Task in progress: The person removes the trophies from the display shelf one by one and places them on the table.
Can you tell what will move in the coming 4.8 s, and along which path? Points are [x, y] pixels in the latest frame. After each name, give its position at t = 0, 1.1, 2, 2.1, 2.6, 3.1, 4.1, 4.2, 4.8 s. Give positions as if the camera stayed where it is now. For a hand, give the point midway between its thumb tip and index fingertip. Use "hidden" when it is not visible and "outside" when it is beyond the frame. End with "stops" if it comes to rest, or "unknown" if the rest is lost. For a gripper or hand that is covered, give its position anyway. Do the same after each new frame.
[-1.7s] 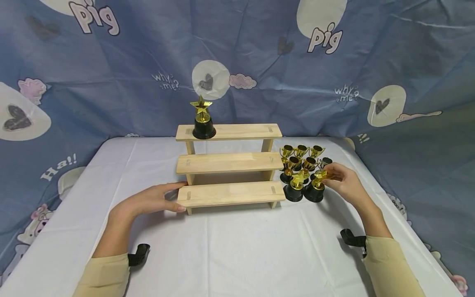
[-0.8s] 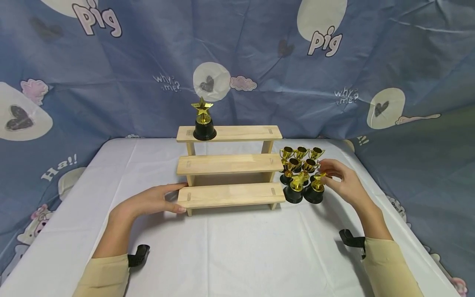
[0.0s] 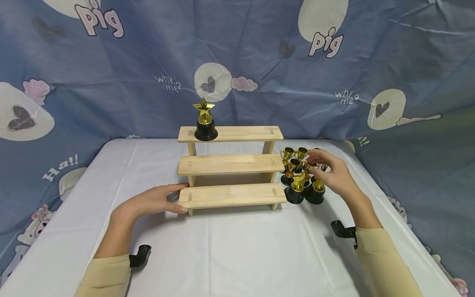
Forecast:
right hand: [303, 161] [273, 150] [248, 142] [246, 141] [240, 135] [226, 126] [207, 109] [205, 106] [197, 107]

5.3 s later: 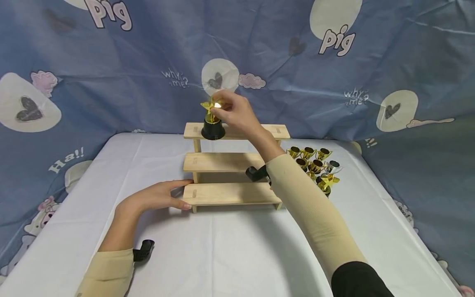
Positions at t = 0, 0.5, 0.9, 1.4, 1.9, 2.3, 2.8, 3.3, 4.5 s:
gold star trophy with black base: [213, 120] [220, 124] [232, 128] [244, 133] [252, 137] [261, 145] [270, 149] [279, 154] [306, 161]
right hand: [206, 106] [214, 109] [226, 113] [240, 118] [249, 123] [257, 129] [268, 133] [278, 139] [306, 146]

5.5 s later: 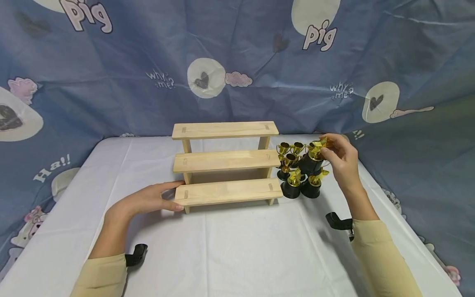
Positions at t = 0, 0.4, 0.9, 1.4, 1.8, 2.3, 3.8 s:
gold star trophy with black base: [313, 158] [322, 157] [336, 158] [346, 161] [346, 165] [337, 173] [334, 180]
right hand: [316, 142] [327, 142] [341, 143] [351, 146] [353, 151] [339, 161] [336, 167]

